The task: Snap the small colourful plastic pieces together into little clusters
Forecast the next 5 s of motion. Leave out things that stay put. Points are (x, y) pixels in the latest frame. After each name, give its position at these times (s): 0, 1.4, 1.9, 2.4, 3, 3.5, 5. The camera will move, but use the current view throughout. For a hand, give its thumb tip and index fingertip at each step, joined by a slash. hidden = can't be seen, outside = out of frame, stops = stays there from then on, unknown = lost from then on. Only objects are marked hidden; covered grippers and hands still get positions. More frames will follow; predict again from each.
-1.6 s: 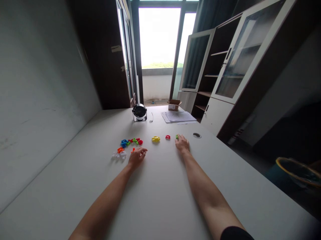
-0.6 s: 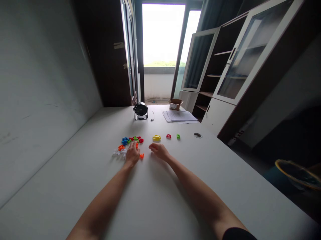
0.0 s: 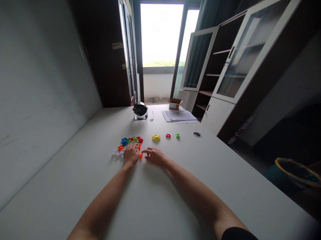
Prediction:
orange plastic piece: (139, 147) (145, 147) (146, 149) stops
left hand: (138, 149)/(139, 145) (144, 150)/(145, 143) (145, 150)/(146, 146) (146, 150)/(146, 146) (145, 150)/(146, 147) (146, 151)/(147, 145) (146, 151)/(148, 148)
right hand: (147, 157)/(142, 154) (150, 150)/(148, 146) (150, 151)/(148, 147) (150, 151)/(149, 149) stops

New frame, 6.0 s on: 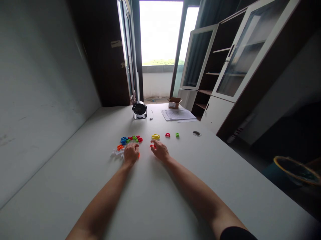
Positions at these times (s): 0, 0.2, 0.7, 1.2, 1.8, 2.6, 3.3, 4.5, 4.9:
orange plastic piece: (139, 156) (139, 156) (146, 156) (148, 156) (147, 151) (147, 148) (148, 148) (146, 152) (146, 153)
left hand: (137, 147)/(140, 147) (136, 147)/(138, 147) (142, 154)/(147, 151) (144, 155)/(148, 153) (144, 153)/(146, 151) (145, 151)/(146, 149) (145, 150)/(147, 149) (144, 152)/(145, 149) (144, 154)/(145, 153)
right hand: (153, 147)/(151, 143) (154, 146)/(153, 145) (155, 147)/(155, 145) (155, 145)/(154, 146) (152, 147)/(151, 147) (149, 150)/(146, 147) (148, 150)/(146, 147) (148, 154)/(148, 151) (148, 154)/(148, 153)

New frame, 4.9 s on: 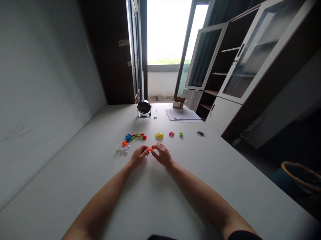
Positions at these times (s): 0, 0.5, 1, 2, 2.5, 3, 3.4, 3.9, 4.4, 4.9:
orange plastic piece: (150, 150) (151, 152) (151, 152) (150, 150) (149, 150) (151, 150) (151, 150) (153, 149) (165, 142) (161, 144)
left hand: (148, 151)/(149, 151) (150, 153)/(150, 157) (149, 151)/(150, 157) (148, 150)/(150, 152) (148, 148)/(149, 152) (149, 152)/(150, 156) (149, 152)/(150, 155) (151, 155)/(152, 157) stops
right hand: (152, 151)/(152, 150) (154, 150)/(153, 151) (152, 152)/(151, 148) (153, 151)/(153, 150) (152, 154)/(151, 150) (152, 152)/(153, 150) (153, 151)/(154, 150) (154, 149)/(153, 148) (164, 142)/(165, 140) (164, 144)/(163, 142)

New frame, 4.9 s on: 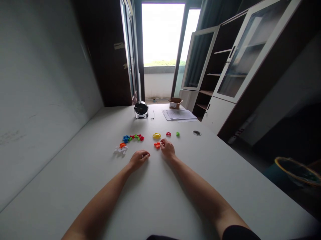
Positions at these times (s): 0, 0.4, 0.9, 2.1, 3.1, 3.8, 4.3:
left hand: (148, 156)/(150, 157) (148, 156)/(150, 157) (148, 156)/(150, 157) (135, 149)/(135, 145) (136, 152)/(139, 150) (139, 152)/(144, 146) (140, 152)/(143, 148)
right hand: (162, 145)/(161, 142) (158, 146)/(158, 143) (157, 147)/(156, 145) (157, 147)/(156, 146) (155, 148)/(154, 147) stops

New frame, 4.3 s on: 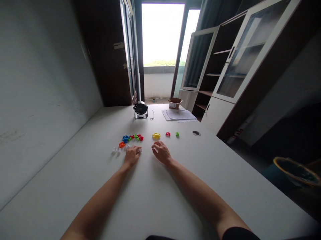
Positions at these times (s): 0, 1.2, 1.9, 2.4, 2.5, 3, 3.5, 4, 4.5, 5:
white plastic piece: (140, 151) (146, 151) stops
right hand: (154, 149)/(152, 149) (149, 153)/(147, 152) stops

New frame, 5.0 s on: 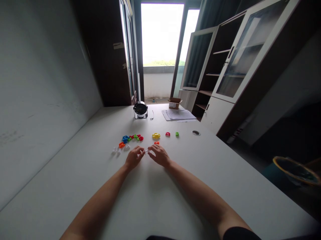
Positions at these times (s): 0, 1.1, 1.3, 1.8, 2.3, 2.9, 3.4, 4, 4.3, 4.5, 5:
white plastic piece: (146, 151) (146, 151) (146, 151) (146, 151) (165, 139) (166, 143) stops
white plastic piece: (126, 147) (126, 147) (126, 147) (126, 147) (126, 147) (126, 147) (132, 147) (139, 147) (139, 148) (140, 149) (141, 151)
left hand: (145, 152)/(145, 153) (146, 154)/(147, 150) (145, 154)/(147, 150) (145, 153)/(146, 150) (144, 152)/(147, 150) (142, 151)/(144, 151) (136, 150)/(138, 150) (136, 151)/(137, 147) (139, 151)/(141, 147) (140, 151)/(141, 149) (141, 151)/(139, 150)
right hand: (149, 153)/(148, 151) (149, 152)/(149, 152) (149, 152)/(149, 151) (149, 152)/(148, 152) (166, 141)/(166, 141) (166, 142)/(167, 144) (167, 141)/(167, 142) (158, 145)/(157, 146) (150, 153)/(149, 155) stops

